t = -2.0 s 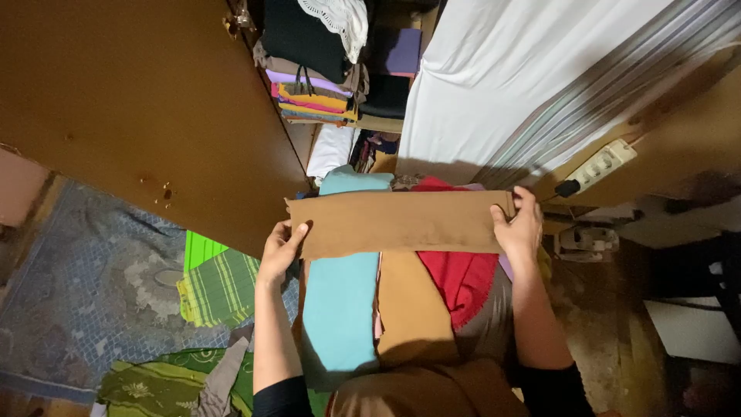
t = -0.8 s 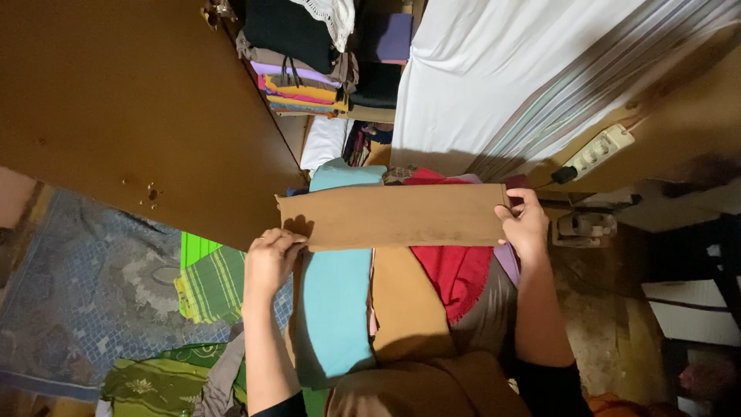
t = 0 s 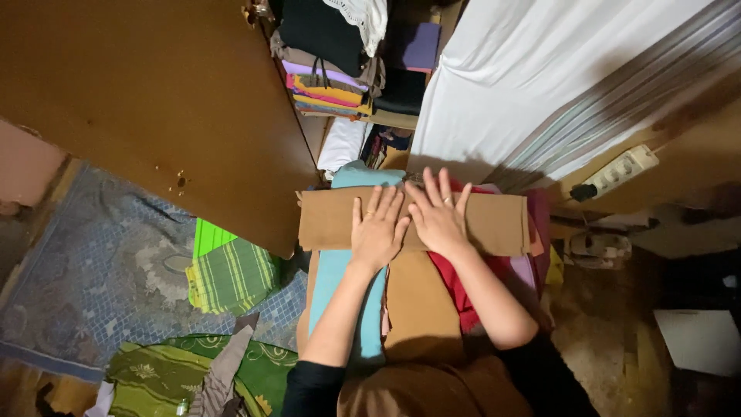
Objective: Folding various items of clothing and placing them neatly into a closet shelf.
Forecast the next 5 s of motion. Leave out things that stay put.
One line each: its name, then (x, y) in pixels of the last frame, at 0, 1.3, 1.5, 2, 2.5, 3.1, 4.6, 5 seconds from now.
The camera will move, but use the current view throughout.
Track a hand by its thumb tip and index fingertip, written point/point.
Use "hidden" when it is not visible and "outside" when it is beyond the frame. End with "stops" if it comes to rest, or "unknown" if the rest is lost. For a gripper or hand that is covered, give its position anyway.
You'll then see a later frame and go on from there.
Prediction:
brown folded cloth: (413, 221) (414, 221) (417, 222) (417, 219) (418, 218) (441, 218) (452, 221) (453, 221)
left hand: (408, 219)/(402, 194) (320, 227)/(312, 235) (323, 233)/(305, 240) (315, 215)/(314, 212) (312, 212)/(311, 209) (416, 219)/(407, 211) (449, 243)/(443, 212) (450, 242)/(443, 214)
right hand: (410, 206)/(406, 184) (411, 229)/(431, 189) (367, 249)/(390, 200) (365, 253)/(387, 208) (346, 255)/(377, 198) (367, 268)/(377, 231) (452, 205)/(456, 190) (448, 203)/(453, 188)

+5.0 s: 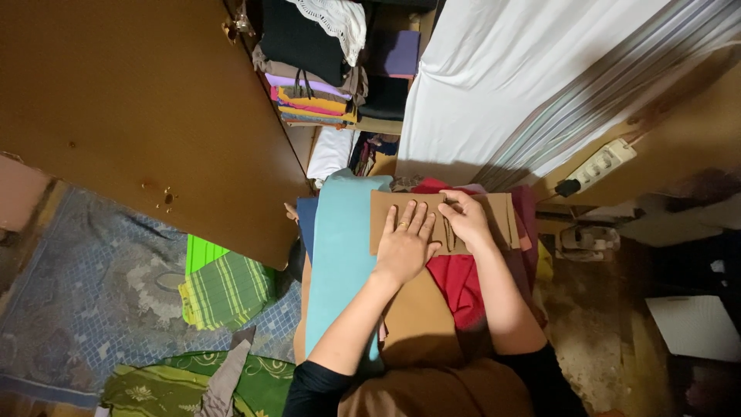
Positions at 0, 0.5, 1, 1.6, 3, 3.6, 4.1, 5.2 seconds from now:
brown folded cloth: (442, 224) (449, 221) (456, 208) (383, 237) (384, 250) (383, 258) (386, 259) (392, 257)
left hand: (440, 245)/(432, 217) (370, 203)/(386, 196) (371, 206)/(377, 198) (348, 203)/(352, 188) (386, 288)/(381, 277) (369, 288)/(366, 292) (366, 264)/(359, 281) (353, 300)/(388, 265)
right hand: (437, 206)/(440, 191) (381, 259)/(399, 207) (408, 199)/(418, 191) (419, 279)/(378, 304) (393, 249)/(394, 228) (383, 257)/(383, 240) (388, 251)/(391, 248) (389, 250)/(395, 236)

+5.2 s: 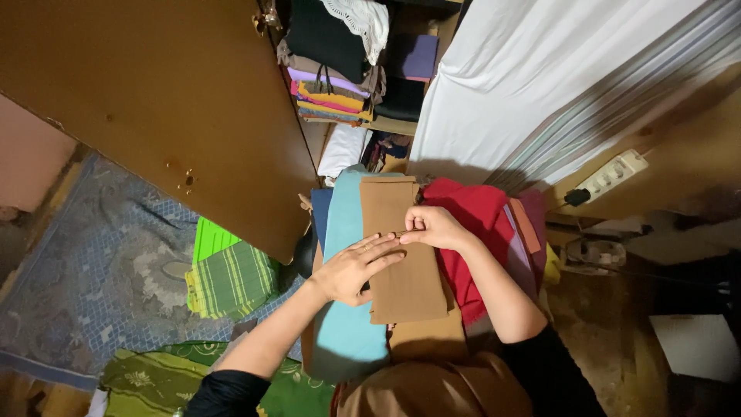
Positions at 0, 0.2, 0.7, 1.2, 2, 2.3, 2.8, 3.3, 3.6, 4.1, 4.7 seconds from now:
brown folded cloth: (405, 250) (405, 253) (404, 252) (403, 254) (388, 213) (388, 214) (384, 214) (381, 219) (382, 216) stops
left hand: (365, 289)/(402, 256) (365, 288)/(402, 259) (365, 283)/(397, 258) (377, 272)/(407, 271) (367, 204)/(370, 222) (361, 204)/(367, 225) (361, 203)/(361, 221) (363, 203)/(359, 222) (361, 203)/(356, 219) (409, 201)/(398, 183) (369, 205)/(347, 186)
right hand: (402, 243)/(409, 230) (401, 243)/(409, 230) (422, 237)/(415, 232) (435, 263)/(411, 257) (407, 216)/(412, 195) (406, 192)/(417, 195) (397, 194)/(414, 195) (383, 204)/(377, 185) (392, 195)/(397, 172) (392, 199)/(400, 172) (395, 197)/(407, 173)

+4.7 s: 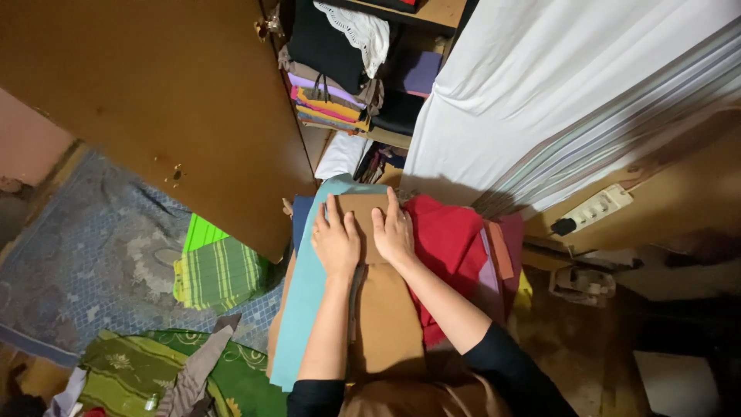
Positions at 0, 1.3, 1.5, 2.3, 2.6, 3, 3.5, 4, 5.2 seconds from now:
brown folded cloth: (365, 227) (369, 225) (369, 224) (385, 216) (385, 205) (381, 200) stops
left hand: (348, 216)/(329, 195) (358, 217)/(331, 196) (356, 216)/(330, 196) (370, 200)/(347, 180) (372, 188)/(350, 167) (368, 185)/(349, 163) stops
right hand: (375, 211)/(390, 188) (381, 210)/(395, 192) (379, 211)/(393, 191) (396, 200)/(410, 184) (396, 190)/(412, 176) (394, 187)/(409, 174) stops

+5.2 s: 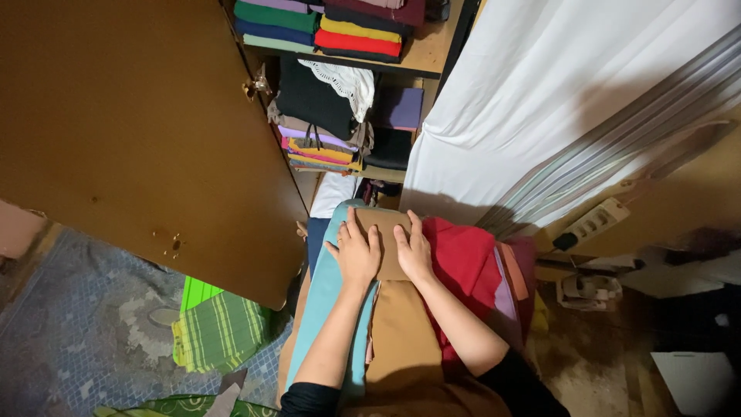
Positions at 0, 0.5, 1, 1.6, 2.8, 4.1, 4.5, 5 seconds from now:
left hand: (372, 229)/(349, 210) (372, 230)/(349, 210) (362, 227)/(344, 222) (367, 236)/(355, 225) (363, 228)/(351, 235) (372, 222)/(350, 226) (373, 228)/(348, 237) (391, 236)/(377, 228)
right hand: (397, 227)/(410, 210) (397, 227)/(409, 211) (398, 229)/(411, 212) (399, 233)/(411, 212) (395, 224)/(408, 220) (407, 224)/(416, 221) (404, 230)/(416, 226) (409, 224)/(419, 220)

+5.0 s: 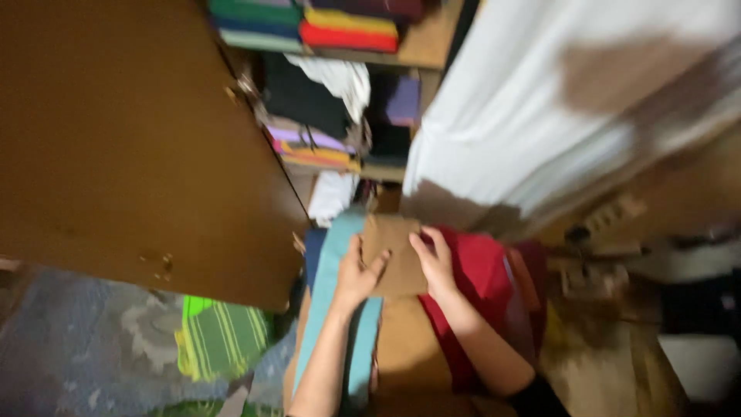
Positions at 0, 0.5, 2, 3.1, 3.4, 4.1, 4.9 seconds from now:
brown folded cloth: (394, 255) (347, 131) outside outside outside outside hidden
left hand: (392, 248)/(376, 239) (328, 161)/(312, 109) outside outside outside (395, 250)/(378, 224) (393, 276)/(377, 247)
right hand: (410, 233)/(421, 227) (370, 124)/(392, 93) outside outside outside (401, 159)/(408, 142) (417, 250)/(420, 246)

